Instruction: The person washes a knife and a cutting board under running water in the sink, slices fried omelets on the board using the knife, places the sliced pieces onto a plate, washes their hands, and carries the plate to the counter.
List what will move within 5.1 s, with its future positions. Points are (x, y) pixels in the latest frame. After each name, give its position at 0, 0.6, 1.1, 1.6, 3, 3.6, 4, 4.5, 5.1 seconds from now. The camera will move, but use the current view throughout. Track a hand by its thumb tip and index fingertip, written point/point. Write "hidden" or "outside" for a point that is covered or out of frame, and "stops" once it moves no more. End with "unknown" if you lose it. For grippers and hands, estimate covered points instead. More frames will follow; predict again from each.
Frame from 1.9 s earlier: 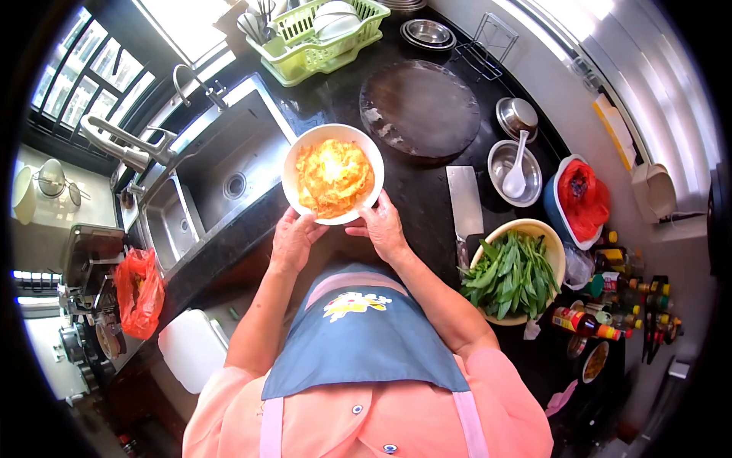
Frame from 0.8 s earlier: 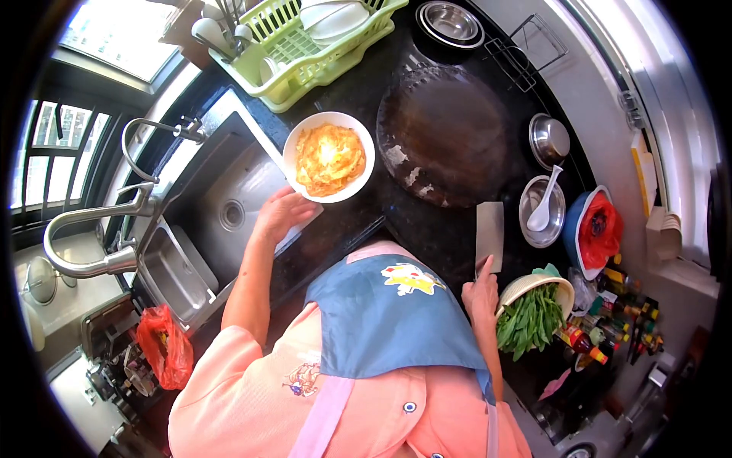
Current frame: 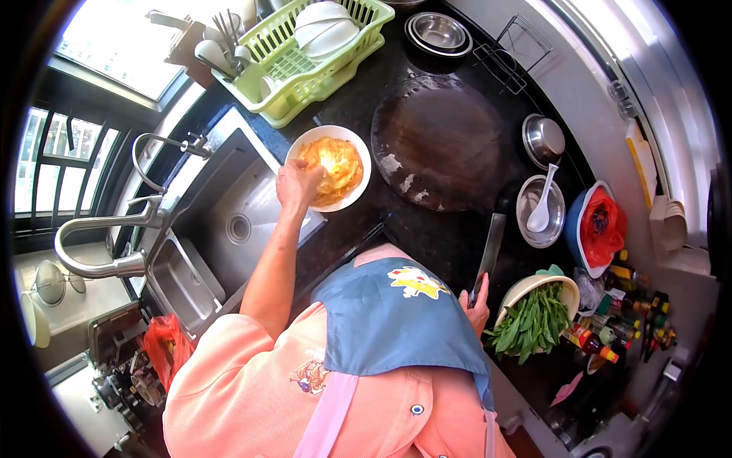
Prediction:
steel cleaver: (493, 247) (521, 234) (508, 218) (510, 178) (456, 158) (439, 143) (444, 142) (445, 151) (469, 167)
small golden fried omelet: (334, 167) (337, 161) (380, 138) (453, 139) (454, 133) (454, 133) (450, 130) (451, 132) (457, 131)
left hand: (320, 170)/(302, 165) (329, 160)/(317, 158) (372, 133)/(363, 130) (441, 127)/(429, 120) (501, 100)/(503, 67) (411, 121)/(404, 114) (420, 132)/(409, 125) (420, 133)/(409, 127) (424, 140)/(414, 135)
right hand: (465, 293)/(486, 275) (480, 282)/(506, 266) (481, 266)/(505, 246) (496, 212)/(494, 211) (470, 172)/(478, 172) (468, 182)/(471, 179) (469, 179)/(475, 182) (470, 190)/(479, 193) (487, 201)/(496, 208)

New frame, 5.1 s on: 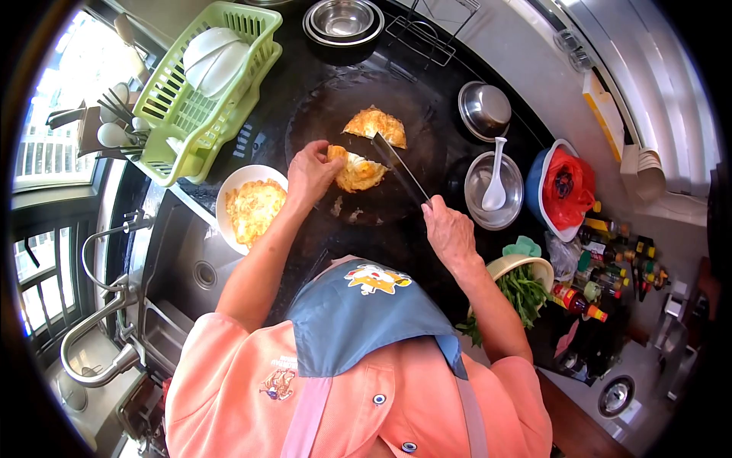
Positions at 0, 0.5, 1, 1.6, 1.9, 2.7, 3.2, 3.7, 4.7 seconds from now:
steel cleaver: (400, 169) (419, 175) (382, 183) (369, 188) (377, 196) (422, 189) (419, 149) (400, 129) (397, 128)
small golden fried omelet: (366, 153) (370, 155) (365, 157) (365, 157) (367, 157) (373, 152) (381, 144) (381, 140) (381, 138)
left hand: (341, 160)/(331, 154) (350, 154)/(357, 152) (342, 182)/(332, 179) (338, 186)/(326, 176) (338, 186)/(328, 178) (356, 127)/(348, 114) (372, 137)/(358, 127) (373, 136)/(360, 127) (374, 136)/(364, 124)
right hand: (425, 208)/(437, 213) (429, 213)/(435, 217) (407, 230)/(410, 218) (405, 230)/(408, 228) (417, 241)/(420, 239) (433, 228)/(438, 228) (437, 193)/(442, 191) (425, 172)/(434, 173) (419, 160)/(429, 161)

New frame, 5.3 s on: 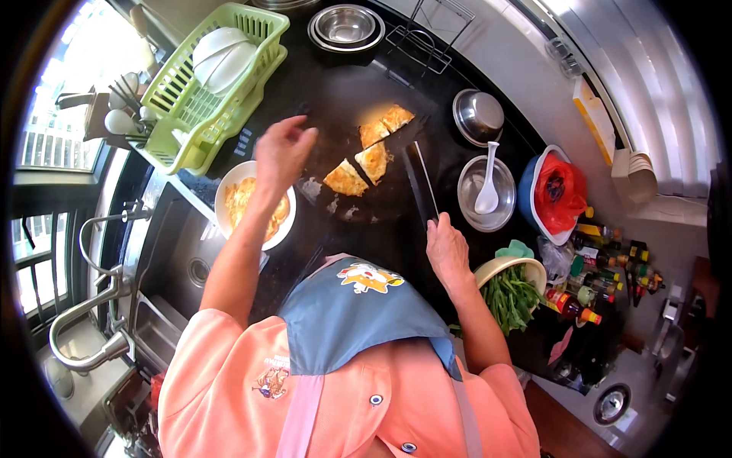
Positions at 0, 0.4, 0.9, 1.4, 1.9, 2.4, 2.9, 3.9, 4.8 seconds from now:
steel cleaver: (421, 182) (417, 183) (416, 184) (412, 214) (403, 221) (399, 224) (404, 221) (387, 219) (405, 222)
large pale fried omelet: (252, 207) (252, 207) (252, 207) (252, 207) (252, 207) (260, 209) (262, 211) (237, 215) (329, 121)
left hand: (311, 133)/(300, 120) (218, 211)/(217, 208) (247, 207)/(242, 200) (305, 190)/(299, 176) (228, 201)/(225, 201) (245, 209)/(232, 211) (245, 213)/(240, 218) (229, 212)/(224, 200) (320, 114)/(319, 107)
right hand: (430, 221)/(440, 224) (427, 221)/(436, 223) (425, 219)/(435, 222) (418, 242)/(415, 246) (404, 250)/(404, 254) (399, 255)/(400, 256) (402, 256)/(402, 257) (389, 258)/(391, 258) (403, 258)/(404, 258)

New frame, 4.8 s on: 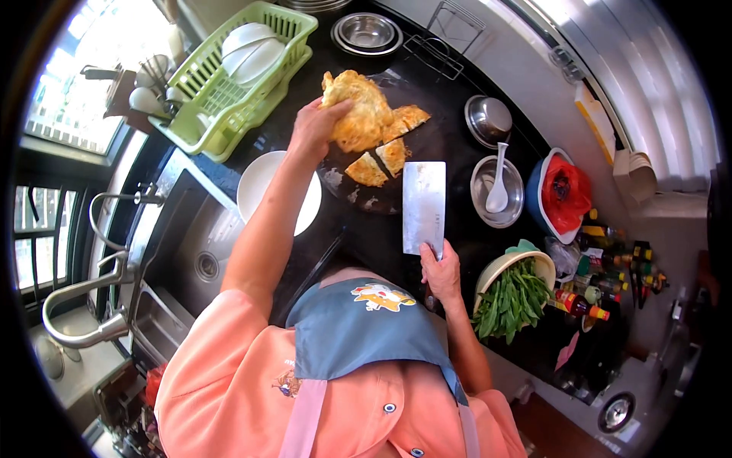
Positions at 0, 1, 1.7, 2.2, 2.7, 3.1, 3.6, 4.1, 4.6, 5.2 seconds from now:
steel cleaver: (424, 210) (389, 207) (319, 224) (413, 196) (423, 166) (410, 161) (434, 186) (296, 208) (369, 193) (399, 197)
small golden fried omelet: (390, 150) (392, 141) (292, 174) (289, 181) (289, 181) (289, 181) (410, 139) (293, 178) (280, 191) (280, 191)
left hand: (350, 103)/(348, 98) (388, 179)/(397, 161) (302, 194)/(299, 177) (336, 163)/(336, 148) (427, 139)/(429, 112) (428, 141)/(426, 111) (444, 174)/(433, 133) (288, 195)/(270, 174) (256, 209)/(249, 203) (269, 168)/(261, 160)
right hand: (422, 244)/(422, 246) (392, 224)/(390, 231) (326, 233)/(332, 240) (423, 224)/(418, 230) (412, 187)/(406, 197) (396, 167)/(391, 177) (419, 206)/(414, 214) (305, 223)/(311, 233) (381, 224)/(380, 231) (411, 226)/(409, 235)

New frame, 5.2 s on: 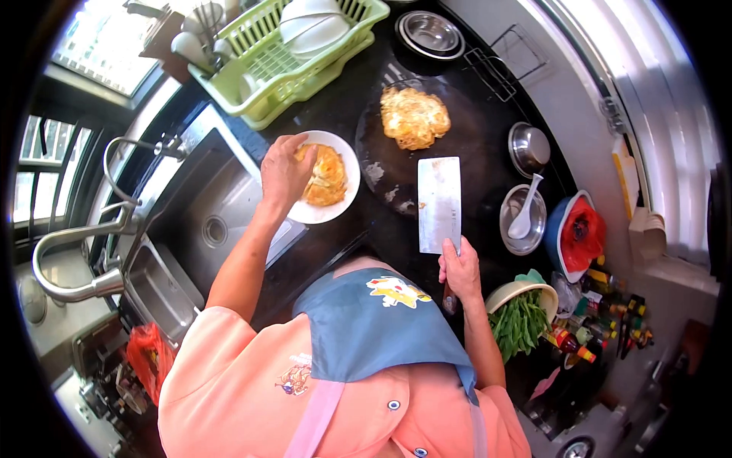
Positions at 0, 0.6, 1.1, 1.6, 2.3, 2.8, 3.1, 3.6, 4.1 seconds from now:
steel cleaver: (439, 207) (472, 182) (471, 163) (421, 125) (409, 137) (411, 133) (435, 132) (444, 155) (426, 141)
large pale fried omelet: (414, 117) (420, 118) (414, 136) (405, 142) (404, 143) (407, 141) (417, 141) (417, 142) (421, 135)
left hand: (315, 149)/(306, 138) (409, 119)/(386, 107) (405, 141)/(386, 115) (386, 149)/(373, 130) (385, 150)/(369, 127) (387, 149)/(369, 130) (395, 144)/(385, 131) (410, 134)/(409, 129) (399, 160)/(387, 136)
right hand: (446, 239)/(440, 247) (475, 213)/(469, 221) (478, 196)/(477, 204) (441, 170)/(447, 167) (429, 178)/(438, 179) (429, 173)/(436, 174) (444, 172)/(453, 176) (453, 188)/(459, 196) (443, 182)/(451, 188)

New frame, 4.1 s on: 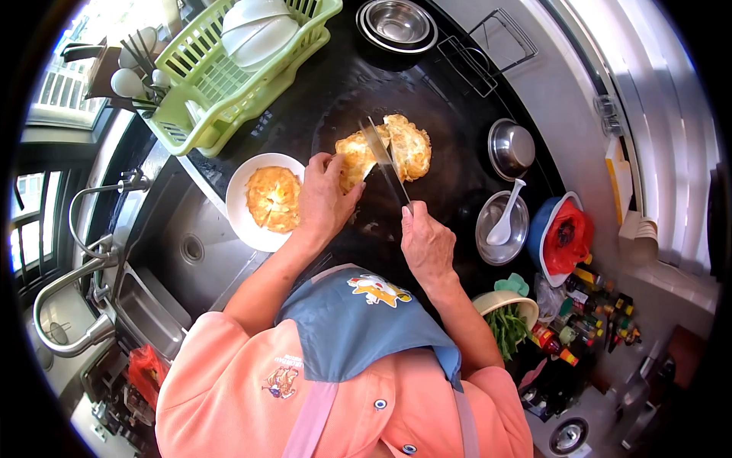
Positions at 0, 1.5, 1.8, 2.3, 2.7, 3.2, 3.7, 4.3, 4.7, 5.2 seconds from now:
steel cleaver: (385, 164) (375, 170) (379, 177) (367, 177) (367, 177) (378, 203) (383, 191) (361, 175) (404, 205) (416, 220)
left hand: (357, 185)/(342, 158) (340, 185)/(332, 160) (341, 187)/(329, 167) (335, 180)/(324, 170) (341, 179)/(330, 175) (333, 180)/(330, 178) (332, 166)/(327, 161) (339, 185)/(337, 181) (339, 170)/(339, 157) (375, 155)/(384, 138)
right hand: (404, 211)/(414, 217) (402, 212)/(415, 216) (400, 223)/(412, 229) (394, 222)/(407, 229) (394, 221)/(406, 224) (404, 244)/(412, 246) (401, 235)/(412, 240) (394, 215)/(407, 217) (412, 246)/(422, 250) (413, 258)/(415, 264)

